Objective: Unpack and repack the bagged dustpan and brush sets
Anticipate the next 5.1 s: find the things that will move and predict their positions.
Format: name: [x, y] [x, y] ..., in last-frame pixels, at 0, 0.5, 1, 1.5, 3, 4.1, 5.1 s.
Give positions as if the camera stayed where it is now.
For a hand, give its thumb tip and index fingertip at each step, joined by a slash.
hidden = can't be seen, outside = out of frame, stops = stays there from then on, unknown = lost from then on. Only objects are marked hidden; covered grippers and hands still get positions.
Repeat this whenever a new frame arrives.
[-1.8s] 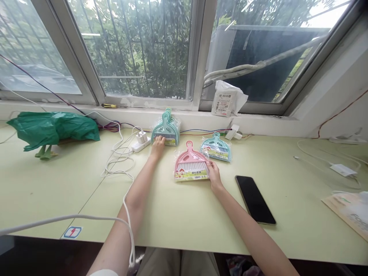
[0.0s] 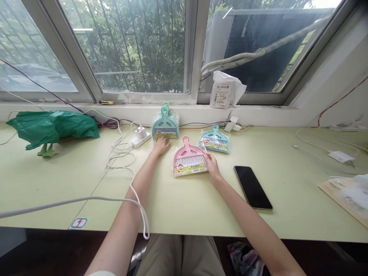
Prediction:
pink dustpan: [190, 159] [189, 159] [189, 159] [189, 159] [178, 150] [195, 156] [194, 157]
pink hand brush with white bristles: [189, 156] [188, 155] [188, 155] [188, 155] [176, 147] [193, 155] [191, 155]
colorful paper label card: [190, 169] [190, 168] [190, 168] [190, 168] [191, 161] [210, 164] [207, 165]
clear plastic bag: [190, 159] [189, 160] [189, 160] [189, 160] [177, 149] [169, 144] [150, 150]
left hand: [170, 143]/[168, 139] [171, 141]/[169, 134] [171, 141]/[169, 131] [169, 140]/[169, 132] [169, 151]/[170, 147] [164, 147]/[163, 147] [184, 157]/[185, 151]
right hand: [204, 155]/[203, 155] [203, 155]/[203, 155] [203, 154]/[203, 154] [204, 154]/[203, 155] [191, 162]/[191, 168] [211, 151]/[210, 152] [211, 153]/[210, 154]

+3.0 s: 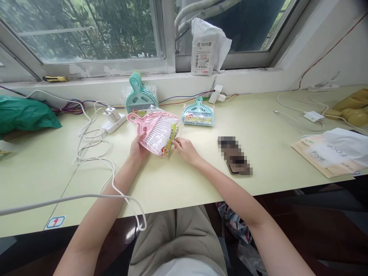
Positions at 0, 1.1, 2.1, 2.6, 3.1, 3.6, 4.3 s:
pink dustpan: [156, 130] [176, 135] [175, 136] [167, 136] [174, 145] [172, 149] [176, 154]
pink hand brush with white bristles: [153, 128] [174, 134] [172, 134] [164, 136] [171, 142] [170, 149] [175, 150]
colorful paper label card: [169, 141] [189, 141] [186, 143] [197, 136] [218, 139] [210, 145] [210, 145]
clear plastic bag: [155, 130] [146, 125] [125, 135] stops
left hand: [146, 133]/[147, 128] [140, 129]/[139, 130] [163, 138]/[164, 131] [155, 136]/[156, 130] [162, 140]/[166, 134] [162, 140]/[169, 138] [166, 141]/[173, 138]
right hand: [172, 141]/[173, 147] [192, 127]/[192, 128] [192, 129]/[192, 130] [211, 126]/[205, 128] [244, 126]/[261, 121] [173, 143]/[176, 141] [178, 138]/[179, 144]

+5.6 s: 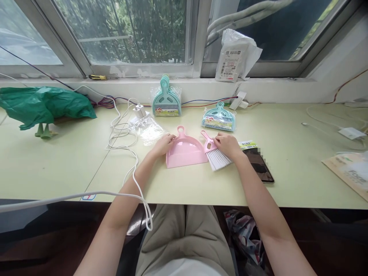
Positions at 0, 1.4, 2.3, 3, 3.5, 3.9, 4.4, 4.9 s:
pink dustpan: [186, 151] [185, 152] [204, 155] stops
pink hand brush with white bristles: [213, 151] [210, 150] [202, 158] stops
left hand: [176, 139]/[178, 141] [176, 139]/[170, 145] [184, 146]/[187, 144] [184, 149]/[190, 148] stops
right hand: [214, 139]/[215, 144] [208, 143]/[211, 145] [196, 149]/[198, 149] stops

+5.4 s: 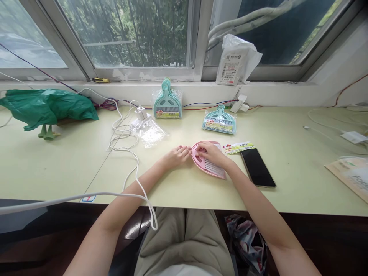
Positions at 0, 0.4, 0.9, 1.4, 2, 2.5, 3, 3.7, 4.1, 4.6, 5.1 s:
pink dustpan: [208, 159] [207, 159] [203, 153] [193, 142] [190, 140] [191, 137] [189, 136] [191, 135] [193, 135] [195, 138] [196, 138]
pink hand brush with white bristles: [206, 161] [205, 162] [201, 152] [192, 141] [188, 138] [188, 134] [187, 133] [188, 132] [190, 132] [191, 135] [192, 136]
colorful paper label card: [239, 147] [239, 147] [239, 147] [230, 141] [221, 135] [198, 141] [196, 142] [197, 141] [200, 142] [201, 145] [202, 144]
clear plastic bag: [150, 132] [150, 132] [150, 132] [150, 132] [150, 132] [150, 132] [150, 132] [150, 132] [150, 132] [150, 132] [158, 132]
left hand: [188, 155]/[193, 154] [188, 154]/[193, 154] [198, 149]/[199, 140] [186, 142]/[186, 136] [185, 138]/[183, 135] [190, 145]/[182, 137] [187, 144]/[180, 136] [187, 145]/[181, 134] [189, 147]/[183, 134] [169, 133]/[173, 135] [164, 140]/[167, 135]
right hand: [197, 153]/[197, 154] [197, 153]/[196, 153] [200, 141]/[202, 143] [225, 142]/[229, 142] [217, 137]/[217, 132] [188, 151]/[190, 135] [194, 148]/[190, 136] [201, 139]/[217, 127] [200, 140]/[199, 139] stops

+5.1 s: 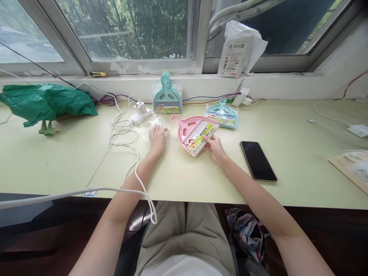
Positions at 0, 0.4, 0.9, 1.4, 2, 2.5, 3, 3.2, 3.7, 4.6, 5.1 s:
pink dustpan: [196, 133] [196, 134] [200, 134] [197, 137] [195, 137] [191, 139] [196, 134] [196, 132] [193, 135] [200, 133] [204, 132]
pink hand brush with white bristles: [193, 131] [193, 132] [197, 132] [194, 135] [192, 136] [187, 137] [192, 132] [192, 130] [190, 133] [197, 132] [201, 130]
colorful paper label card: [202, 139] [202, 139] [206, 138] [205, 141] [202, 142] [199, 142] [203, 139] [203, 138] [202, 139] [208, 137] [212, 135]
clear plastic bag: [157, 127] [164, 128] [164, 131] [164, 132] [159, 129] [162, 127] [162, 125] [162, 123] [163, 126] [169, 129] [169, 130]
left hand: [164, 136]/[167, 131] [176, 139]/[180, 139] [174, 139]/[176, 136] [172, 138]/[174, 129] [163, 138]/[169, 135] [160, 133]/[167, 127] [170, 134]/[177, 126] [169, 133]/[176, 125] [164, 131]/[172, 128] [175, 140]/[186, 137] [176, 142]/[187, 140]
right hand: [202, 136]/[202, 135] [203, 137]/[202, 136] [208, 136]/[207, 134] [205, 137]/[204, 136] [203, 138]/[201, 135] [200, 139]/[198, 138] [203, 137]/[203, 135] [203, 135]/[203, 134] [203, 136]/[201, 134] [208, 136]/[208, 133] [213, 134]/[212, 131]

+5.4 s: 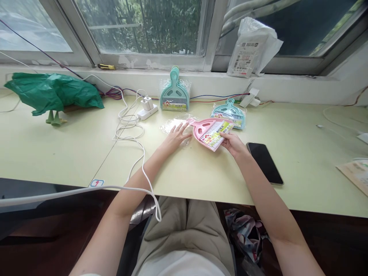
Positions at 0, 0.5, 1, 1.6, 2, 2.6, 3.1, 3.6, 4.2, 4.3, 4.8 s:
pink dustpan: [210, 132] [202, 136] [205, 133] [204, 129] [203, 127] [208, 125] [205, 127] [202, 128] [203, 126] [204, 126] [206, 127]
pink hand brush with white bristles: [206, 130] [199, 134] [201, 131] [201, 125] [200, 124] [205, 123] [202, 124] [199, 125] [200, 122] [201, 123] [203, 124]
colorful paper label card: [219, 136] [210, 139] [212, 137] [211, 136] [210, 136] [214, 134] [212, 135] stops
clear plastic bag: [177, 126] [178, 127] [177, 126] [180, 109] [180, 108] [178, 102] [176, 106] [188, 117] [196, 122] [197, 123] [201, 126]
left hand: [181, 138]/[192, 135] [185, 135]/[194, 125] [182, 132]/[192, 123] [177, 122]/[164, 112] [179, 120]/[180, 114] [168, 119]/[165, 107] [175, 123]/[176, 113] [186, 129]/[189, 121] [195, 137]/[199, 131] [197, 139]/[201, 133] [201, 144]/[205, 138]
right hand: [219, 133]/[218, 131] [211, 136]/[209, 134] [213, 135]/[211, 133] [212, 133]/[212, 131] [212, 133]/[211, 131] [215, 131]/[215, 129] [214, 131]/[213, 130] [211, 133]/[210, 132] [212, 132]/[212, 131] stops

